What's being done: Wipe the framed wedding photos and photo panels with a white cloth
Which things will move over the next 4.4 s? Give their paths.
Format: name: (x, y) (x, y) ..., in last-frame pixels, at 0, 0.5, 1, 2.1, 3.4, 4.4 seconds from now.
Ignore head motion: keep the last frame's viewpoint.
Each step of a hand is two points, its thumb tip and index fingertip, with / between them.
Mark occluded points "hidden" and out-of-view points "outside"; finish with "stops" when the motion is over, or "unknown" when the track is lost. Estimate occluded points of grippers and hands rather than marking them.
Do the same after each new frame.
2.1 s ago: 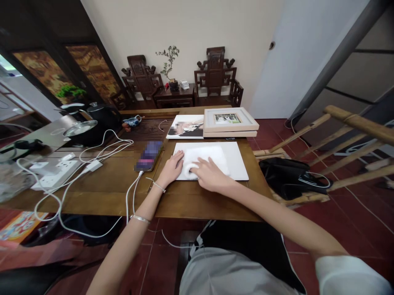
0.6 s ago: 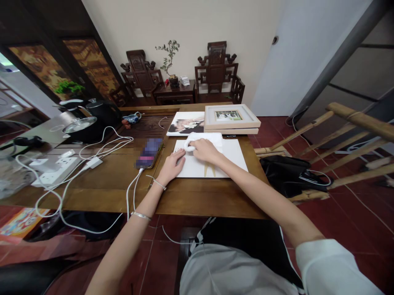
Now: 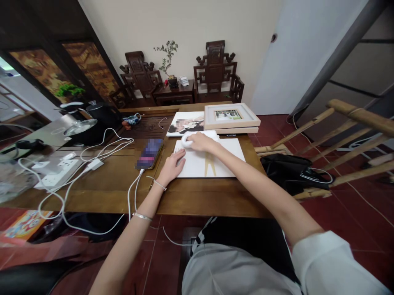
folded white cloth: (201, 139) (236, 148) (242, 172) (243, 173) (235, 151) (214, 142)
right hand: (193, 144)/(187, 145) (236, 161)/(223, 157) (244, 193)/(228, 193) (246, 196)/(232, 195) (234, 162)/(223, 161) (210, 153)/(199, 149)

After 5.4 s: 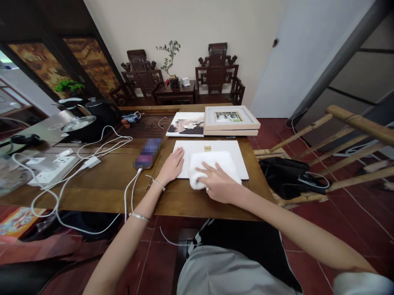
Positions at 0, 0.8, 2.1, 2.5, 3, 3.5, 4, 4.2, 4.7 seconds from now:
folded white cloth: (214, 169) (203, 163) (190, 159) (209, 165) (196, 143) (200, 140) (234, 146) (239, 162) (237, 165)
left hand: (183, 159)/(185, 151) (182, 159)/(185, 150) (166, 148)/(175, 140) (180, 152)/(183, 147) (184, 159)/(188, 154) stops
right hand: (211, 187)/(198, 184) (193, 179)/(188, 175) (182, 175)/(174, 171) (206, 179)/(197, 182) (187, 148)/(181, 149) (193, 141)/(187, 143) (234, 153)/(223, 153) (239, 180)/(226, 178) (234, 179)/(223, 176)

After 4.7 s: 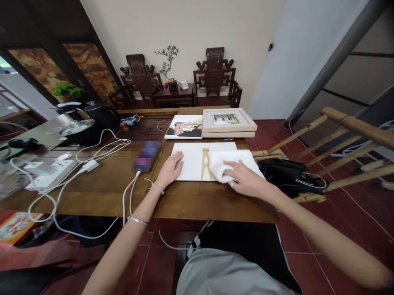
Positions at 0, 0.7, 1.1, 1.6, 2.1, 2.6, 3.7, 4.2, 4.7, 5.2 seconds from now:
folded white cloth: (235, 166) (229, 149) (241, 181) (227, 151) (213, 155) (213, 173) (206, 175) (201, 149) (196, 172) (202, 148)
left hand: (183, 162)/(186, 156) (183, 162)/(186, 155) (182, 162)/(186, 156) (182, 162)/(186, 156) (183, 162)/(185, 155) (182, 161)/(184, 153) (180, 162)/(185, 154) (177, 153)/(180, 148) (170, 152)/(177, 145) (183, 159)/(186, 157)
right hand: (233, 180)/(222, 178) (226, 156)/(219, 157) (236, 200)/(224, 198) (222, 159)/(214, 160) (209, 170)/(198, 166) (206, 192)/(196, 188) (196, 196)/(188, 191) (188, 161)/(185, 157) (187, 192)/(182, 190) (191, 157)/(187, 157)

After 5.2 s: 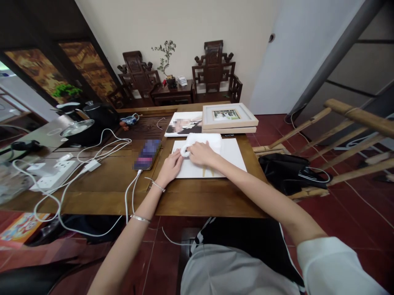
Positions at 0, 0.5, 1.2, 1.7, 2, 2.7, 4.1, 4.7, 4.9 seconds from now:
folded white cloth: (203, 145) (191, 140) (236, 148) (243, 175) (233, 152) (231, 149) (229, 153) (233, 164) (223, 150)
right hand: (191, 154)/(187, 154) (184, 142)/(180, 145) (236, 156)/(226, 158) (244, 195)/(232, 198) (233, 159)/(223, 162) (228, 158)/(219, 159) (221, 167)/(214, 165) (226, 178)/(218, 179) (210, 159)/(205, 156)

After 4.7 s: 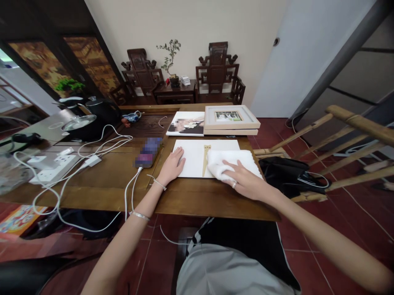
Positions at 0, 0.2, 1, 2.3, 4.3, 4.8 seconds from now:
folded white cloth: (233, 165) (224, 151) (213, 172) (205, 172) hidden (229, 142)
right hand: (226, 179)/(218, 179) (211, 160)/(206, 156) (203, 191)/(194, 187) (195, 190)/(188, 185) unknown

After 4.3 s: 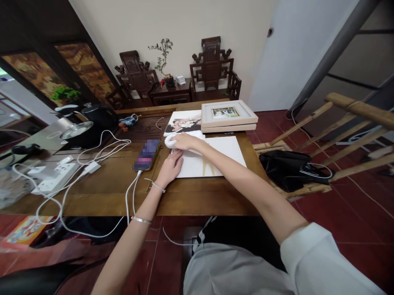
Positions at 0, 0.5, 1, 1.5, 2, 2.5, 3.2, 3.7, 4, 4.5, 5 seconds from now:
folded white cloth: hidden (227, 139) (243, 174) (231, 148) (228, 137) (241, 168) (229, 140) (230, 146) (239, 169) (225, 144) (213, 142)

